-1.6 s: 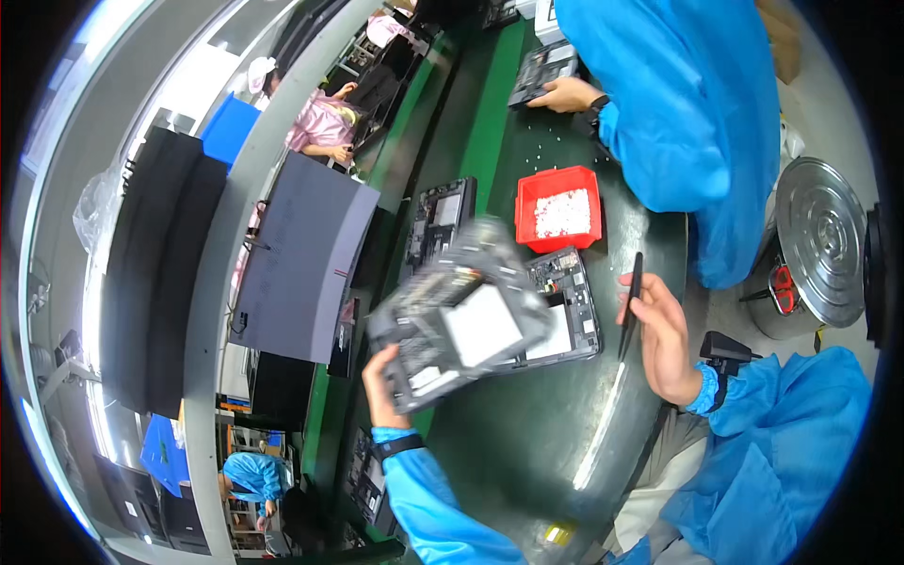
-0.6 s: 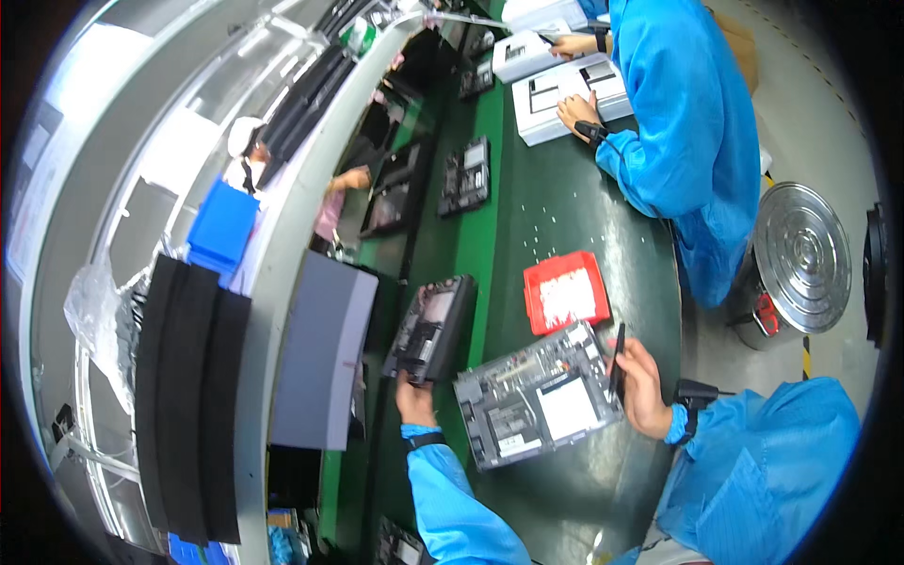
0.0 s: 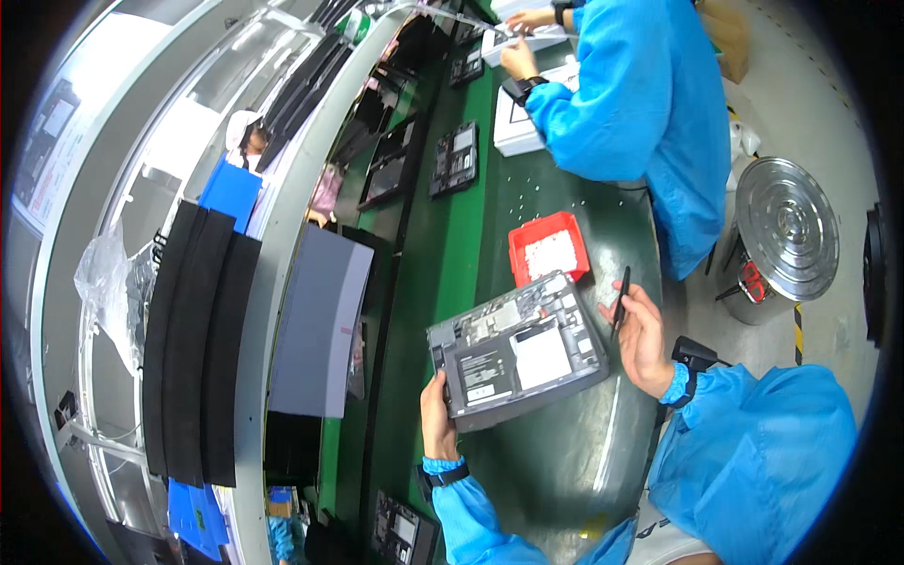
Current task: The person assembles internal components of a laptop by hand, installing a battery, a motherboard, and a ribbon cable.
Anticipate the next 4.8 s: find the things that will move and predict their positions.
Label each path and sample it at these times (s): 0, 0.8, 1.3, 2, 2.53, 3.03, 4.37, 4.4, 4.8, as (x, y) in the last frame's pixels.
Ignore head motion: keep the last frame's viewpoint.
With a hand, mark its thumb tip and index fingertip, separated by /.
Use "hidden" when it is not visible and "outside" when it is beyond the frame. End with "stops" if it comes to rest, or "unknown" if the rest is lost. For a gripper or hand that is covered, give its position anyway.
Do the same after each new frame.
black tweezers: (620, 302) (562, 352) (530, 376) (523, 430) (520, 453) (523, 457) (517, 442) stops
open-backed laptop with battery: (517, 349) (527, 342) (508, 460) (519, 481) stops
left hand: (438, 372)/(450, 366) (468, 190)/(465, 172) (469, 530)/(464, 510) (546, 499)/(522, 488) (558, 493)/(528, 482) stops
right hand: (626, 300)/(614, 286) (540, 297)/(531, 306) (522, 369)/(520, 378) (525, 438)/(516, 424) (530, 454)/(513, 449) (534, 457)/(514, 455) (516, 461)/(520, 448) stops

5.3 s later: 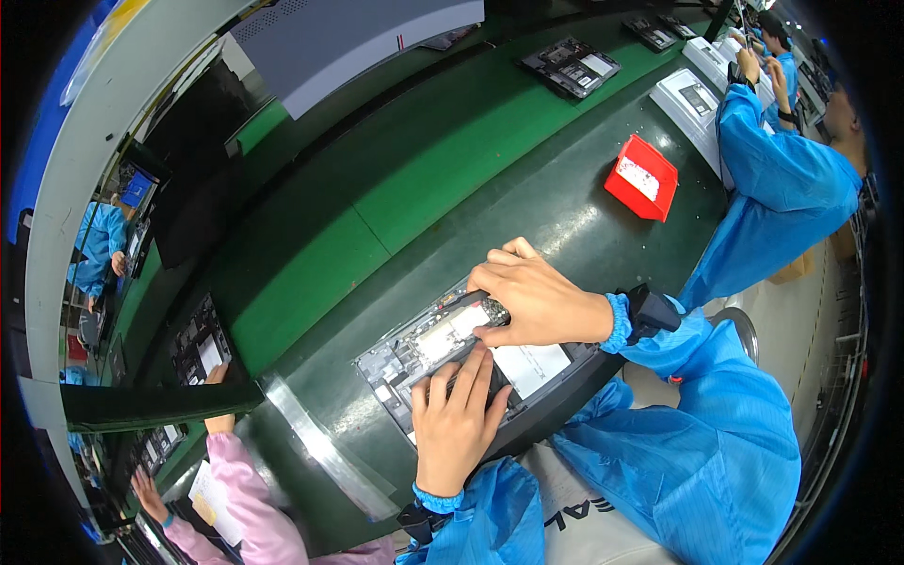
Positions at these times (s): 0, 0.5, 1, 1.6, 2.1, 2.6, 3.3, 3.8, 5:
black tweezers: (494, 316) (480, 312) (510, 353) (509, 397) (560, 457) (536, 408) (536, 431) (589, 354) (569, 401)
left hand: (500, 392)/(485, 356) (496, 389)/(486, 353) (479, 390)/(483, 354) (498, 415)/(498, 398) (538, 466)/(535, 464) (523, 450)/(511, 428) (524, 459)/(509, 432) (498, 439)/(501, 410) (531, 464)/(536, 439)
right hand: (480, 333)/(480, 298) (483, 335)/(482, 303) (513, 336)/(477, 332) (523, 390)/(492, 367) (557, 472)/(550, 459) (530, 418)/(531, 406) (528, 439)/(518, 425) (573, 372)/(572, 352) (557, 417)/(555, 404)

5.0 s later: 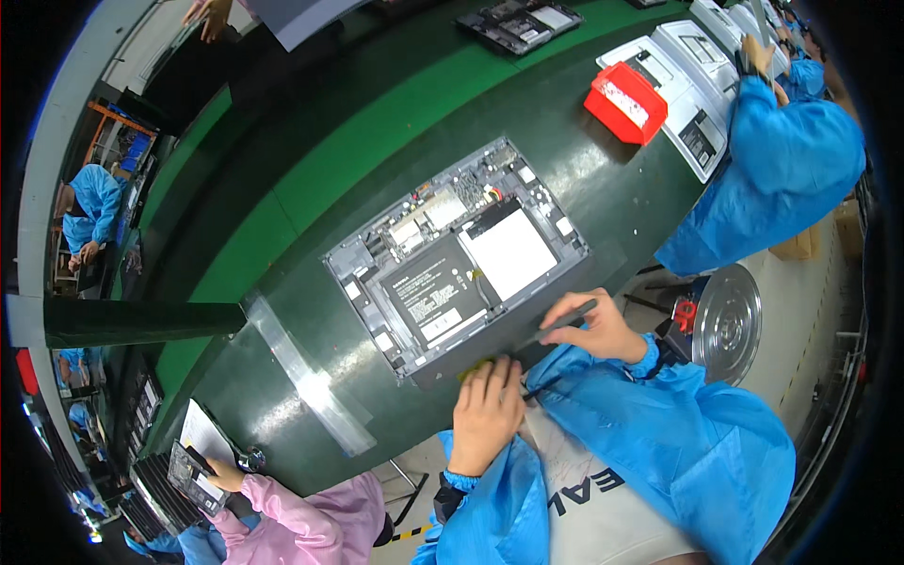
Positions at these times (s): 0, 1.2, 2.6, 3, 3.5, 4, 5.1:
black tweezers: (559, 323) (580, 154) (580, 163) (579, 229) (595, 200) (607, 217) (632, 233)
open-backed laptop with battery: (455, 257) (455, 257) (455, 257) (469, 257) (299, 152) (274, 169) (274, 169)
open-backed laptop with battery: (520, 23) (520, 23) (520, 23) (520, 23) (520, 23) (520, 23) (507, 301)
left hand: (519, 398)/(524, 367) (522, 323)/(517, 279) (388, 344)/(323, 322) (418, 366)/(356, 351) (226, 215)/(222, 204) (394, 68)/(382, 91) (380, 369)/(365, 342)
right hand: (547, 341)/(545, 326) (574, 172)/(565, 100) (571, 178)/(559, 166) (558, 237)/(551, 198) (577, 195)/(557, 186) (598, 201)/(574, 196) (623, 236)/(586, 215)

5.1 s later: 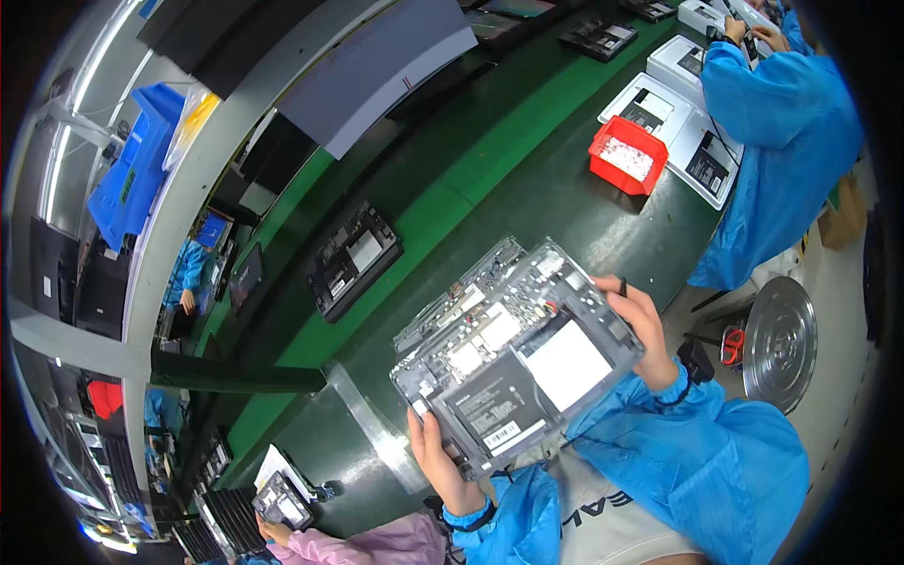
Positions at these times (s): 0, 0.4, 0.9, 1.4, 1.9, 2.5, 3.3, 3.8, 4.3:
black tweezers: (621, 288) (595, 262) (529, 297) (489, 326) (507, 301) (499, 304) (500, 298) (511, 288) (509, 285)
open-backed laptop with battery: (517, 359) (488, 336) stops
left hand: (424, 412)/(417, 394) (411, 390)/(395, 377) (500, 363)/(487, 342) (505, 368)/(489, 347) (515, 375)/(492, 342) (515, 374)/(489, 340) (512, 372)/(488, 341) stops
right hand: (611, 293)/(581, 280) (575, 252)/(562, 247) (545, 294)/(531, 285) (500, 324)/(482, 317) (511, 312)/(497, 303) (515, 309)/(489, 304) (509, 301)/(502, 290) (497, 305)/(510, 290) (494, 304)/(508, 291)

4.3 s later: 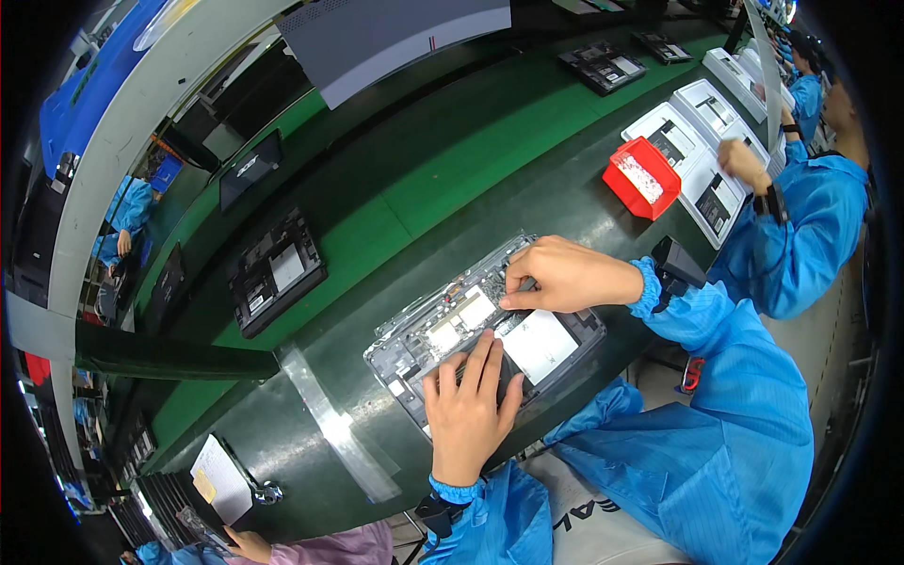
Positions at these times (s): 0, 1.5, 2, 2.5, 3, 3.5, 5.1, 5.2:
black tweezers: (524, 287) (515, 336) (535, 388) (550, 431) (537, 404) (566, 430) (544, 400) (538, 405)
left hand: (511, 379)/(496, 345) (527, 400)/(496, 341) (518, 421)/(514, 397) (526, 458)/(523, 438) (523, 439)/(516, 418) (523, 447)/(519, 426) (528, 448)/(520, 421) (532, 448)/(522, 420)
right hand: (506, 306)/(518, 293) (516, 329)/(486, 317) (543, 396)/(516, 376) (544, 444)/(538, 432) (529, 412)/(525, 398) (553, 438)/(548, 423) (538, 411)/(536, 398) (528, 414)/(527, 400)

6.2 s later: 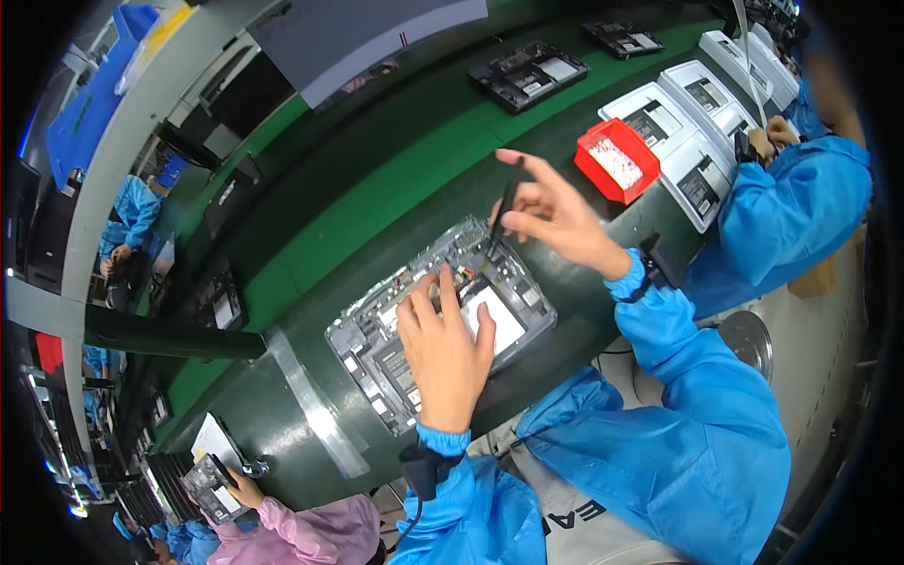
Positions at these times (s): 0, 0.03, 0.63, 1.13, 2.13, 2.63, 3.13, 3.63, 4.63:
black tweezers: (501, 215) (494, 201) (440, 211) (550, 212) (562, 303) (477, 300) (476, 302) (470, 291) (464, 293)
open-backed laptop with battery: (441, 325) (441, 325) (441, 325) (441, 325) (342, 174) stops
left hand: (479, 316)/(452, 281) (475, 304)/(444, 272) (488, 316)/(481, 282) (369, 393)/(322, 371) (294, 209)/(289, 202) (466, 350)/(459, 331) (474, 348)/(468, 324) stops
right hand: (505, 224)/(498, 161) (493, 219)/(487, 157) (449, 240)/(428, 176) (552, 236)/(535, 215) (556, 314)/(551, 296) (491, 305)/(468, 280) (488, 310)/(473, 289) (491, 294)/(483, 280) (487, 297)/(482, 283)

